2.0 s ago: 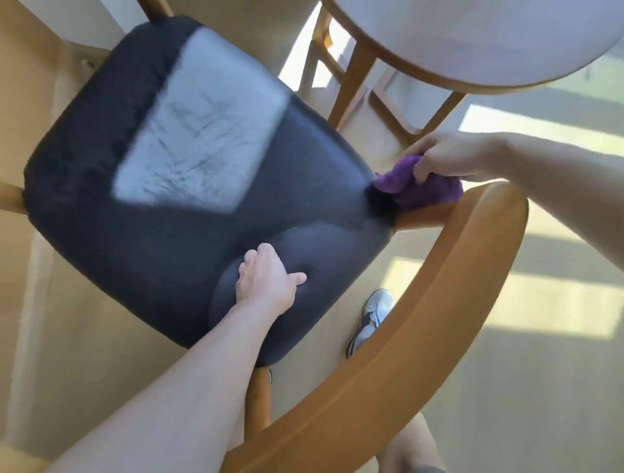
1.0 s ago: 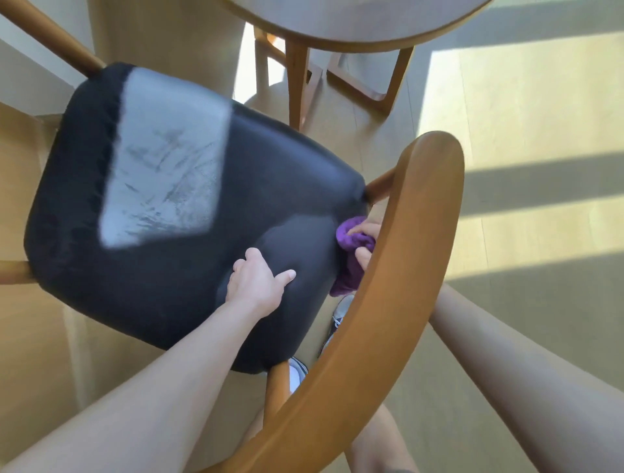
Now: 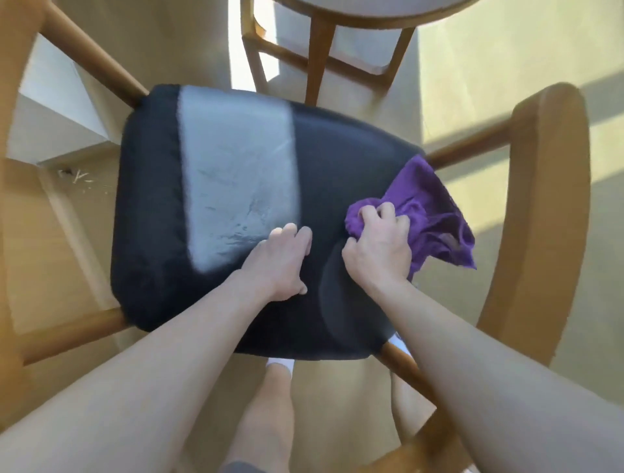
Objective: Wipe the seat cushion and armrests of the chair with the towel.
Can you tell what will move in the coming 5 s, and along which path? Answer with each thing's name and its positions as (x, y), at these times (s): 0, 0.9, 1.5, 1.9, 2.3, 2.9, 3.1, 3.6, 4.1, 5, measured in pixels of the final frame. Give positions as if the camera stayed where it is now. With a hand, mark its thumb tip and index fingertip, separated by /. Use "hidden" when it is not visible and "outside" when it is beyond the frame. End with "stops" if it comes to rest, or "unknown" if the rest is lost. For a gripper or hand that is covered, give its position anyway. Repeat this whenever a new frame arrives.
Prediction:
purple towel: (419, 215) (394, 278) (372, 320) (383, 320) (351, 340) (385, 289) (342, 333) (372, 233) (383, 258) (377, 281)
left hand: (306, 286)/(302, 251) (292, 281)/(283, 252) (293, 281)/(276, 254) (292, 282)/(276, 254) (293, 281)/(282, 250) stops
right hand: (356, 237)/(361, 221) (358, 284)/(347, 284) (320, 334)/(323, 309) (336, 315)/(367, 293) (301, 347)/(292, 335) (357, 292)/(389, 245) (321, 341)/(337, 304) (369, 220)/(395, 183) (412, 232)/(412, 205) (406, 253)/(419, 225)

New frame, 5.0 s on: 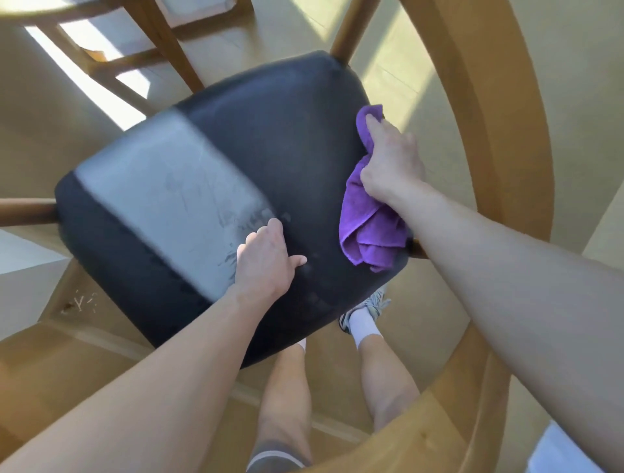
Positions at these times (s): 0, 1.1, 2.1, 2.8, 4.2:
purple towel: (371, 200) (349, 305) outside outside (502, 101)
left hand: (303, 250)/(277, 239) (299, 257)/(272, 243) (605, 135)/(521, 143) (473, 20)/(394, 35) (583, 122)/(515, 131)
right hand: (377, 158)/(370, 124) (371, 293)/(358, 293) outside outside (484, 23)/outside

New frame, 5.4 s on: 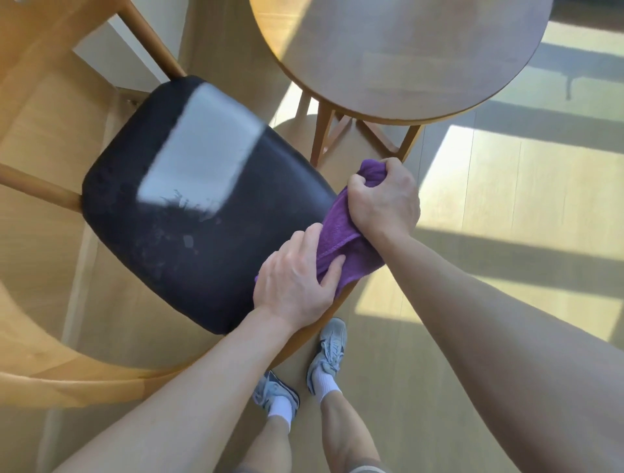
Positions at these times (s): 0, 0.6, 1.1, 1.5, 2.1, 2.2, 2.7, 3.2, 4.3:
purple towel: (341, 234) (301, 285) (294, 293) (336, 240) (357, 211) (352, 212) (293, 287) (152, 367) (331, 250)
left hand: (340, 253)/(320, 230) (303, 332)/(267, 278) (304, 344)/(265, 305) (362, 272)/(326, 246) (397, 230)/(350, 209) (393, 236)/(346, 212) (305, 334)/(273, 298) (114, 378)/(114, 356) (362, 268)/(314, 251)
right hand: (358, 173)/(371, 170) (325, 241)/(381, 218) (308, 249)/(377, 227) (345, 177)/(355, 170) (373, 159)/(377, 158) (368, 161)/(373, 154) (298, 260)/(319, 225) (155, 348)/(184, 356) (349, 204)/(344, 199)

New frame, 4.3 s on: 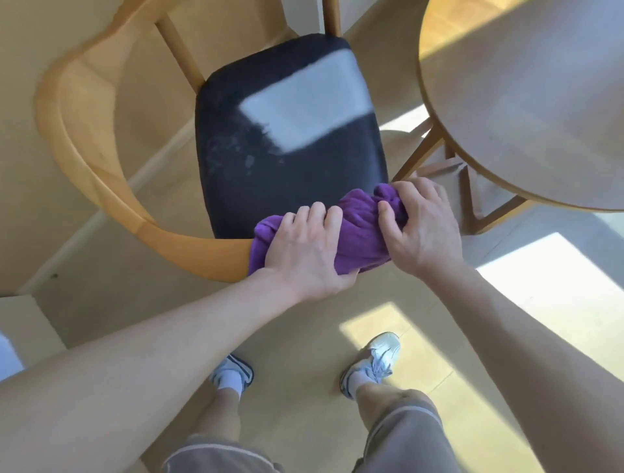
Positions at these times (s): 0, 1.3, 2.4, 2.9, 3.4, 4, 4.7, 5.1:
purple towel: (341, 231) (351, 240) (333, 243) (361, 222) (182, 240) (54, 170) (72, 118) (86, 97)
left hand: (356, 265)/(328, 223) (352, 270)/(337, 210) (331, 281)/(318, 222) (374, 270)/(344, 226) (143, 239)/(154, 215) (32, 170)/(44, 134) (59, 62)/(68, 62) (72, 44)/(84, 47)
right hand: (383, 201)/(385, 199) (422, 214)/(416, 238) (384, 214)/(393, 242) (385, 194)/(397, 184) (173, 248)/(202, 235) (58, 150)/(40, 135) (53, 69)/(76, 72) (72, 42)/(97, 54)

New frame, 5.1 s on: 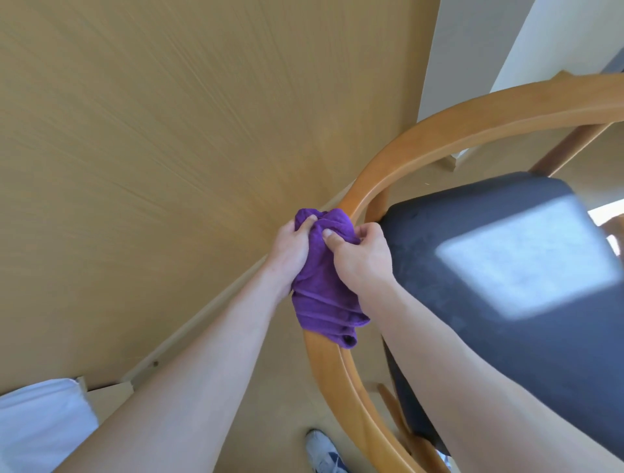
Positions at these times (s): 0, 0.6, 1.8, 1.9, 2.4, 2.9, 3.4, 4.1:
purple towel: (325, 278) (333, 350) (340, 245) (344, 235) (364, 205) (452, 137) (546, 113) (525, 123)
left hand: (314, 218)/(327, 222) (340, 313)/(314, 263) (364, 211)/(359, 176) (371, 203)/(366, 165) (395, 183)/(390, 139) (482, 113)/(490, 95) (579, 90)/(611, 51) (542, 98)/(571, 55)
right hand: (326, 225)/(345, 233) (332, 422)/(336, 358) (316, 242)/(334, 257) (324, 230)/(338, 243) (355, 215)/(360, 190) (448, 146)/(503, 115) (577, 104)/(618, 84) (544, 114)/(598, 108)

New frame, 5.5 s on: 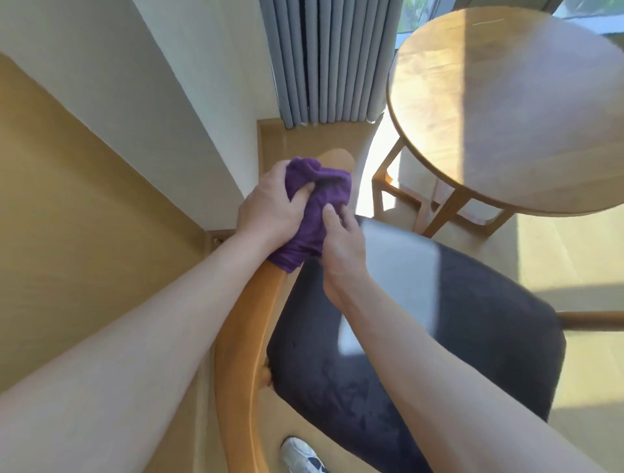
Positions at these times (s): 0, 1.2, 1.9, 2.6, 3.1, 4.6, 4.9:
purple towel: (312, 210) outside outside outside outside outside outside
left hand: (310, 179)/(301, 164) outside outside outside outside outside outside
right hand: (325, 208)/(330, 203) outside outside outside outside outside outside

